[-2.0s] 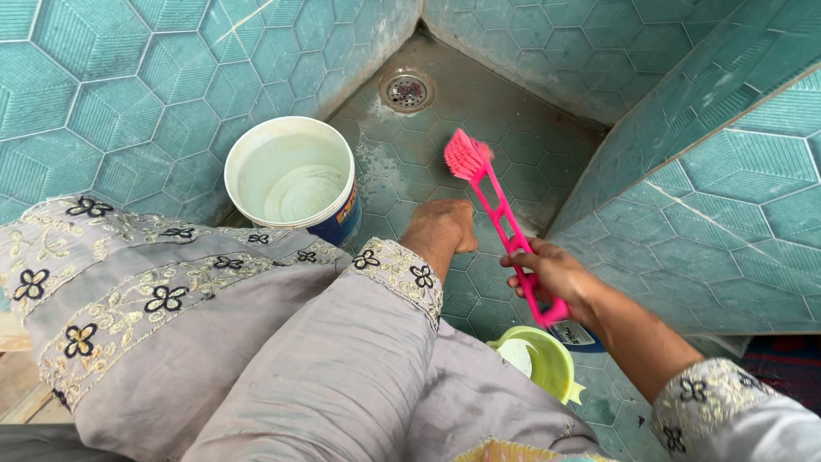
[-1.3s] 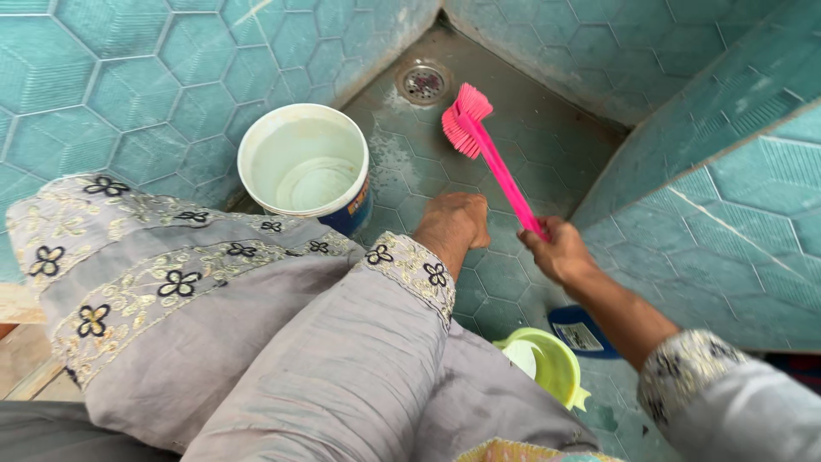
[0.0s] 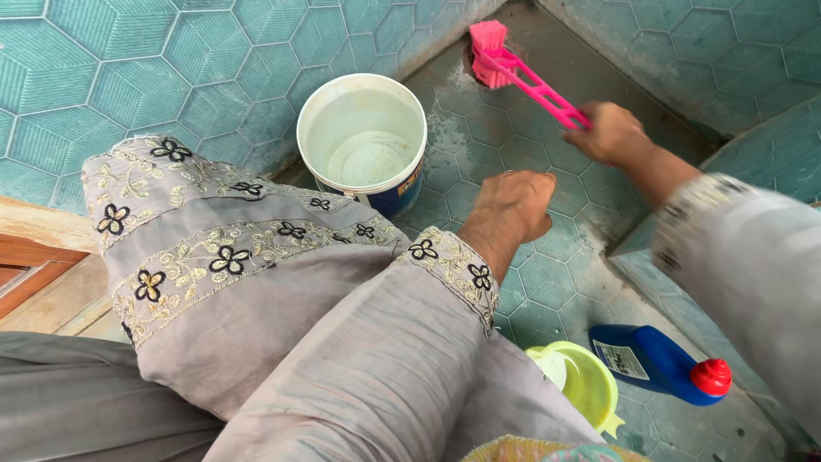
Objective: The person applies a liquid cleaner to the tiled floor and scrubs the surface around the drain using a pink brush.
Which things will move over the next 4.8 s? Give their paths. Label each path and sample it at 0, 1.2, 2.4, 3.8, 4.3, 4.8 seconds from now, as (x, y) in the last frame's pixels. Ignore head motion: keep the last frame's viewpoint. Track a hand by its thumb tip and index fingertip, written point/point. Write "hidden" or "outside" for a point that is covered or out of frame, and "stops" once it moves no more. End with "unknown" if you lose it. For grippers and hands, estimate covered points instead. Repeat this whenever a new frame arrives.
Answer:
pink scrub brush: (545, 96) (586, 81) (554, 97) (674, 62) (551, 81) (646, 92)
right hand: (566, 141)/(580, 119) (623, 129)/(631, 101) (590, 144)/(597, 107) (750, 84)/(763, 51) (572, 116)/(584, 86) (692, 126)/(705, 90)

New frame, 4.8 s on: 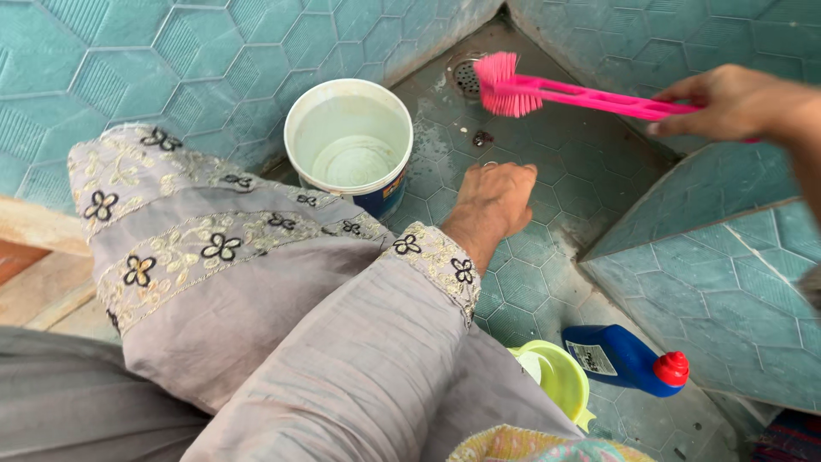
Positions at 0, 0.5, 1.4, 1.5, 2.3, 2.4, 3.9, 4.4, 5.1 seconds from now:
pink scrub brush: (609, 103) (525, 107) (540, 98) (528, 98) (551, 96) (539, 105) (481, 121) (496, 104) (539, 136)
right hand: (649, 134)/(659, 102) (545, 140)/(552, 115) (562, 136)/(571, 114) (546, 135)/(557, 114) (570, 145)/(581, 116) (559, 144)/(571, 119) (512, 171)/(514, 140) (512, 143)/(515, 140) (564, 175)/(568, 151)

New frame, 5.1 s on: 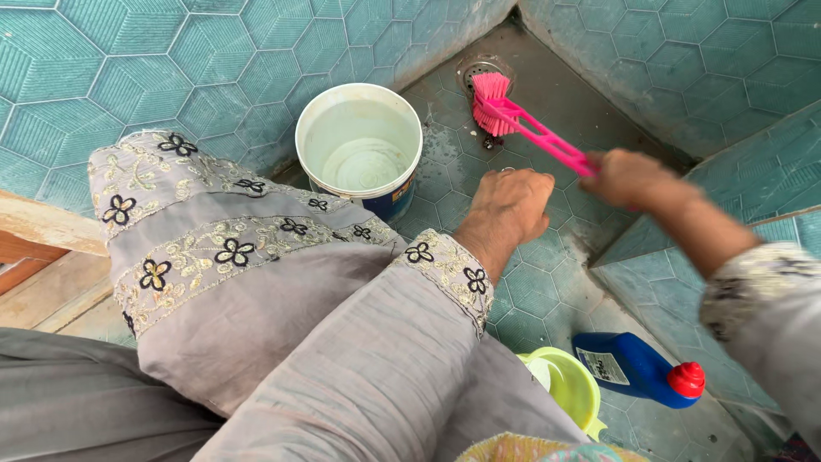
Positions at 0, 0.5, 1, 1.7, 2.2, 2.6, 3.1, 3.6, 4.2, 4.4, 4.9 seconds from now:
pink scrub brush: (554, 145) (559, 111) (486, 142) (488, 157) (601, 227) (651, 177) (628, 209) (685, 279) (725, 306) (727, 260) (575, 233)
left hand: (540, 214)/(540, 195) (535, 215)/(536, 196) (534, 217)/(533, 201) (532, 214)/(536, 199) (536, 227)/(540, 205) (524, 244)/(521, 224) (516, 245)/(514, 228) (528, 258)/(522, 229) (522, 263)/(518, 231) (519, 262)/(515, 233) (577, 256)/(546, 230)
right hand: (578, 185)/(583, 161) (572, 146)/(590, 128) (520, 186)/(522, 154) (536, 211)/(539, 189) (643, 294)/(654, 254) (685, 237)/(704, 218) (653, 260)/(674, 241) (752, 359)/(768, 312) (789, 368)/(791, 313) (802, 345)/(809, 288) (591, 298)/(610, 283)

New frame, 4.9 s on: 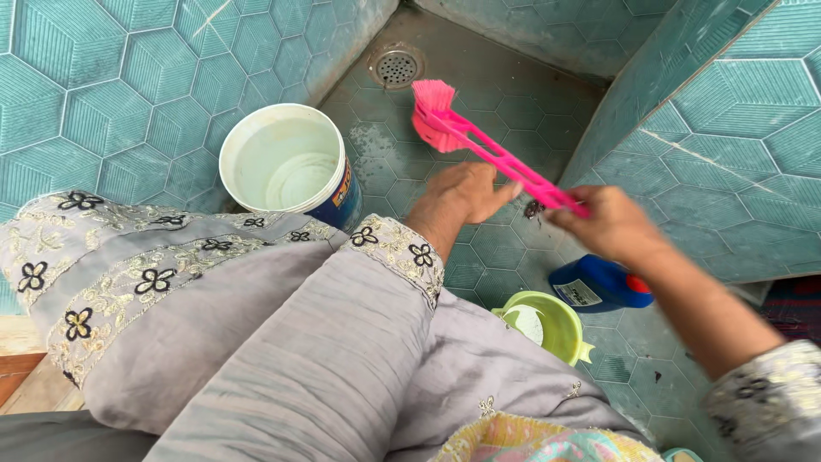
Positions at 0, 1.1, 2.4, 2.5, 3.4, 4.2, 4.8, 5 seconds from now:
pink scrub brush: (516, 168) (443, 139) (459, 113) (465, 114) (456, 117) (515, 145) (608, 260) (655, 322)
light green plastic mug: (541, 327) (541, 327) (390, 194) (381, 205) stops
blue cleaner bottle: (597, 285) (597, 285) (597, 285) (597, 285) (484, 184) (431, 170) stops
left hand: (521, 187)/(492, 176) (466, 145)/(461, 154) (475, 142)/(448, 116) (479, 145)/(453, 117) (475, 138)/(447, 110) (539, 177)/(502, 145) (524, 184)/(498, 155) (526, 184)/(500, 155)
right hand: (548, 220)/(564, 203) (573, 285)/(585, 262) (420, 229)/(427, 202) (466, 236)/(474, 197) (501, 202)/(507, 179) (511, 133)/(502, 148) (591, 253)/(591, 256) (647, 321)/(656, 336)

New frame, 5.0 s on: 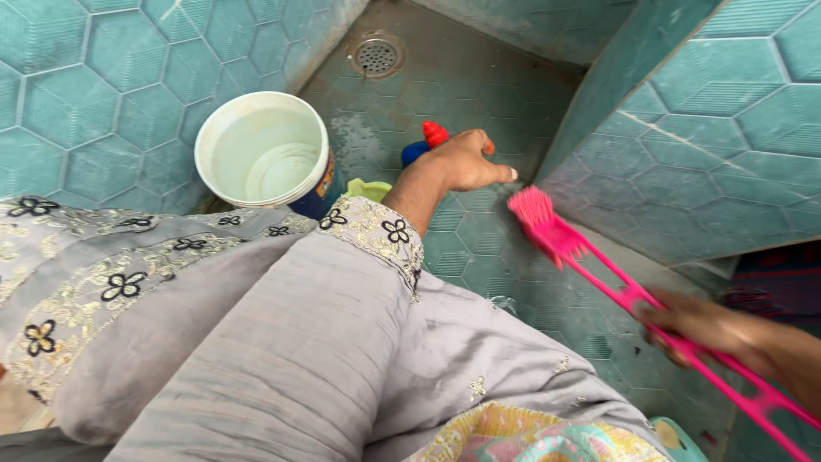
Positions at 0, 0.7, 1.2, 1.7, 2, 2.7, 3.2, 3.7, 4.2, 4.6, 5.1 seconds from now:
pink scrub brush: (648, 311) (629, 292) (543, 206) (609, 256) (663, 232) (615, 142) (607, 139) (619, 138) stops
blue cleaner bottle: (418, 154) (418, 154) (418, 154) (418, 154) (418, 154) (418, 154) (418, 154) (418, 154) (425, 185) (432, 159) (424, 185)
red bottle cap: (435, 133) (435, 133) (435, 133) (435, 133) (435, 133) (435, 133) (435, 133) (435, 133) (430, 141) (468, 113) (460, 111)
left hand: (511, 177)/(484, 148) (504, 164)/(484, 131) (464, 162)/(438, 141) (495, 199)/(463, 203) (495, 200)/(468, 189) (491, 205)/(470, 186) (492, 205)/(471, 187) (438, 177)/(419, 158) (423, 175)/(412, 157) (458, 207)/(426, 146) (468, 171)/(442, 151)
right hand: (640, 310)/(650, 324) (604, 310)/(612, 276) (525, 215)/(533, 207) (585, 265)/(589, 235) (706, 246)/(670, 227) (614, 173)/(591, 151) (601, 190)/(577, 156) (461, 186)/(458, 131) (434, 161)/(441, 138) (453, 128)/(483, 122) (444, 120)/(463, 123)

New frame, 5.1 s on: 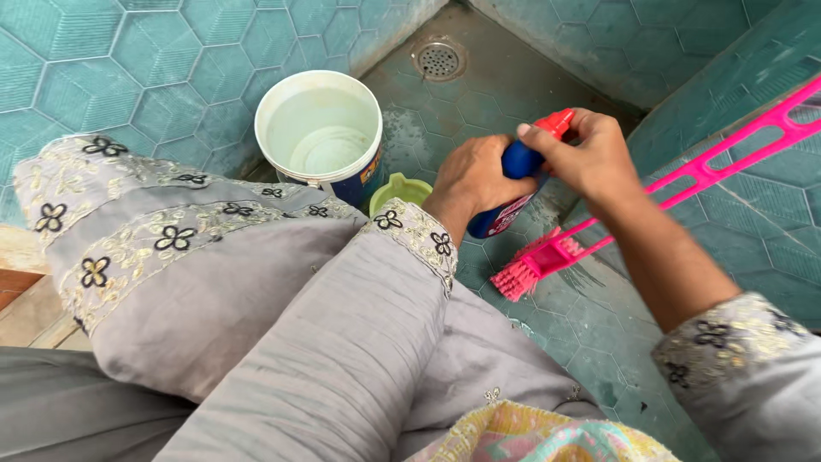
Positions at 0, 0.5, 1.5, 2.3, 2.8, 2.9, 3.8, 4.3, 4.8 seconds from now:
blue cleaner bottle: (508, 190) (514, 175) (581, 163) (577, 183) (579, 185) (579, 189) (594, 137) (647, 101) (594, 141)
red bottle cap: (553, 126) (561, 127) (520, 299) hidden hidden hidden (551, 329) stops
left hand: (533, 186)/(509, 160) (531, 178)/(513, 153) (541, 147)/(511, 131) (535, 151)/(501, 140) (540, 144)/(505, 146) (543, 147)/(508, 147) (545, 158)/(528, 141) (502, 154)/(492, 139) (519, 157)/(513, 142)
right hand: (525, 131)/(539, 138) (537, 119)/(548, 138) (507, 309)/(508, 293) (557, 345)/(541, 332) (510, 281)/(561, 237) (489, 253)/(561, 203) (539, 161)/(571, 162) (606, 111)/(632, 127) (578, 151)/(596, 168)

